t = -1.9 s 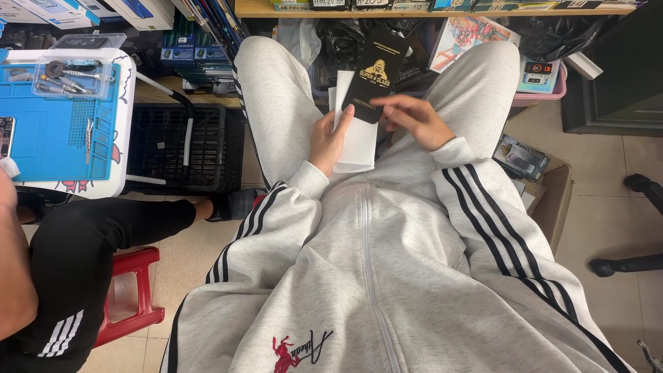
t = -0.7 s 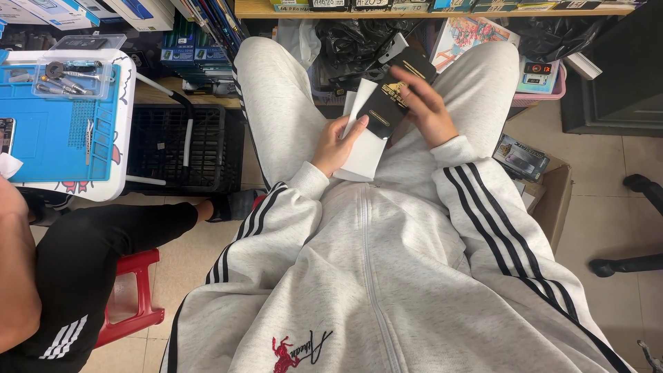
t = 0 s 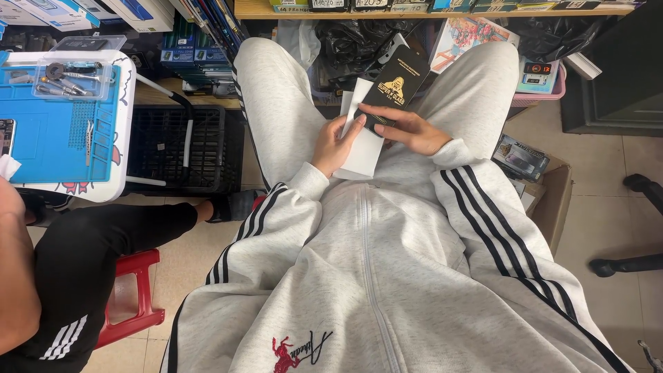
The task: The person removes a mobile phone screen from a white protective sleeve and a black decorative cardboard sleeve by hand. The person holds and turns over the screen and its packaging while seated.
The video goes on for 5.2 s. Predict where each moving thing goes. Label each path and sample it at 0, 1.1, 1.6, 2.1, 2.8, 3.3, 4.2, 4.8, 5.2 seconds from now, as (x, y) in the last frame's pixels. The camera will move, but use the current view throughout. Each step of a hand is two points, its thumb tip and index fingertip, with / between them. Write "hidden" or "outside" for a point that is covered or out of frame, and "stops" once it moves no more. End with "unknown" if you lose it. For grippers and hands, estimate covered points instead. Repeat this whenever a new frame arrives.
black screen protector with gold logo: (394, 89) (388, 84) (395, 92) (378, 80) (374, 76) (391, 90) (396, 96) (391, 89) (391, 89)
left hand: (366, 118)/(365, 127) (364, 114)/(362, 125) (365, 123)/(365, 133) (355, 109)/(357, 122) (351, 108)/(353, 123) (361, 118)/(364, 129) (365, 124)/(366, 134) (363, 116)/(362, 130) (363, 116)/(362, 131)
right hand: (378, 129)/(365, 110) (381, 121)/(368, 106) (415, 83)/(426, 48) (376, 123)/(365, 99) (388, 106)/(372, 114) (409, 86)/(420, 50) (407, 86)/(413, 52) (374, 141)/(361, 107) (377, 124)/(366, 101)

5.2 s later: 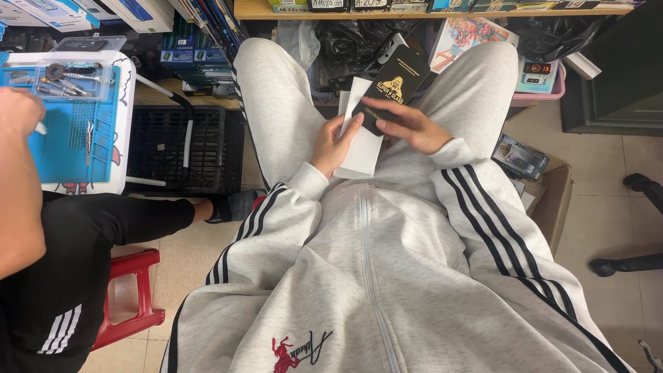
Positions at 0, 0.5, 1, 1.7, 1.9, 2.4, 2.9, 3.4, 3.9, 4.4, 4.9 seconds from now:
black screen protector with gold logo: (392, 89) (391, 90) (381, 81) (383, 83) (373, 77) (379, 81) (392, 90) (390, 87) (396, 96) stops
left hand: (364, 116)/(363, 131) (360, 119)/(363, 127) (354, 109)/(357, 124) (354, 114)/(360, 124) (349, 108)/(352, 125) (353, 110)/(354, 127) (360, 119)/(363, 126) (359, 118)/(362, 126) (364, 123)/(365, 133) stops
right hand: (378, 125)/(367, 102) (396, 98)/(407, 57) (377, 130)/(363, 118) (401, 96)/(410, 58) (378, 125)/(370, 93) (382, 116)/(371, 100) (391, 106)/(402, 58) (377, 139)/(362, 109) (401, 95)/(414, 53) (375, 139)/(361, 110) (406, 85)/(412, 56)

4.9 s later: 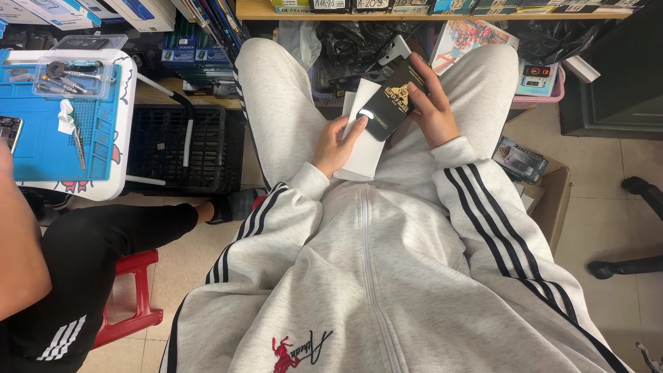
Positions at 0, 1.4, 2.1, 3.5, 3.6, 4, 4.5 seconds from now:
black screen protector with gold logo: (397, 94) (392, 89) (377, 77) (374, 75) (373, 75) (396, 89) (385, 102)
white protective sleeve: (364, 141) (360, 136) (353, 126) (353, 129) (352, 129) (367, 136) (359, 144)
left hand: (367, 119)/(366, 130) (362, 114)/(363, 126) (349, 110)/(352, 124) (348, 106)/(352, 120) (349, 106)/(352, 120) (371, 120)/(367, 128) (359, 112)/(360, 116)
right hand: (408, 84)/(414, 55) (411, 85)/(424, 50) (375, 143)/(359, 124) (397, 102)/(393, 75) (408, 89)/(415, 60) (397, 96)/(395, 101) (386, 104)/(385, 109)

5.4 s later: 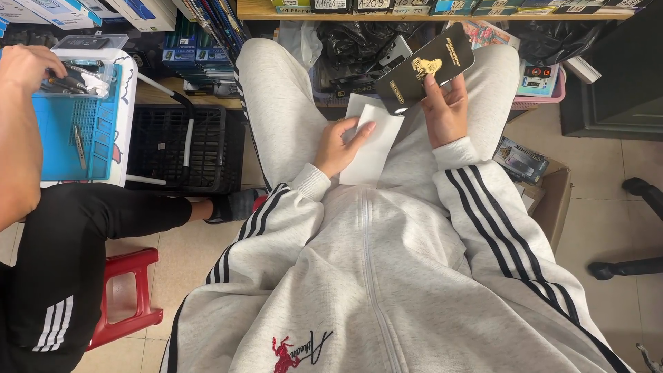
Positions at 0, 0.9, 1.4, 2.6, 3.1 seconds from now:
black screen protector with gold logo: (425, 68) (393, 92) (394, 90) hidden hidden
white protective sleeve: (370, 144) (371, 143) (371, 142) (368, 139) (383, 120)
right hand: (430, 81)/(437, 60) (404, 96)/(421, 59) (400, 100)/(422, 54) (376, 120)/(374, 97) (396, 97)/(400, 80)

